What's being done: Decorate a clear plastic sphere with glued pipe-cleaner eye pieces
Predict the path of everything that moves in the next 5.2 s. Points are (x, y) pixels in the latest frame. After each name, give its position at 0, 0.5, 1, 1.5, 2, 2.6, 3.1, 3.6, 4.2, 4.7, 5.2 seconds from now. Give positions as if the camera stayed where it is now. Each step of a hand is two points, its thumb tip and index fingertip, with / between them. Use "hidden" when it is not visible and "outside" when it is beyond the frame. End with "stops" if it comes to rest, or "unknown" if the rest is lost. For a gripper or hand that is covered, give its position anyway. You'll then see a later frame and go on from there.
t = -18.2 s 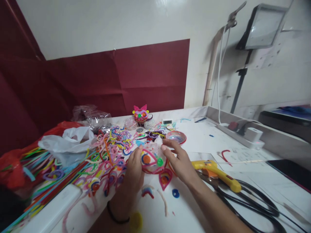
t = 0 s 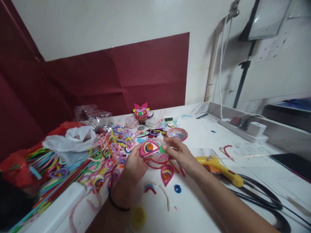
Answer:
clear plastic sphere shell with pipe-cleaner eye and green nose: (155, 153) (158, 150) (160, 150) (160, 148) (159, 146) stops
yellow hot glue gun: (217, 166) (217, 166) (217, 166) (217, 166) (211, 161) (233, 149) (201, 152) (182, 165) (178, 168) (179, 168) (180, 166)
left hand: (144, 144)/(153, 141) (145, 143)/(155, 139) (151, 147)/(156, 140) (152, 148)/(151, 145) (152, 149)/(150, 145) (150, 146)/(148, 144) (148, 152)/(145, 145) unknown
right hand: (162, 145)/(163, 141) (167, 142)/(166, 139) (168, 141)/(167, 139) (186, 137)/(182, 134) (222, 173)/(221, 165) (233, 154)/(223, 158) (186, 161)/(185, 162) (175, 168)/(175, 164) stops

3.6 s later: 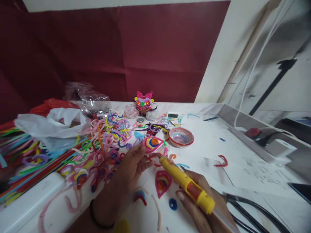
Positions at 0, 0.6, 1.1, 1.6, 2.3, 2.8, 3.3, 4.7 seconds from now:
yellow hot glue gun: (189, 185) (180, 186) (182, 186) (184, 185) (187, 183) (182, 187) (186, 184) (180, 192)

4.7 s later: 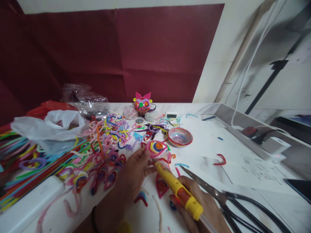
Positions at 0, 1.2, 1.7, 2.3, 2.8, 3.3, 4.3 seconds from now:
yellow hot glue gun: (181, 191) hidden hidden (185, 187) (190, 181) (192, 178) (228, 170)

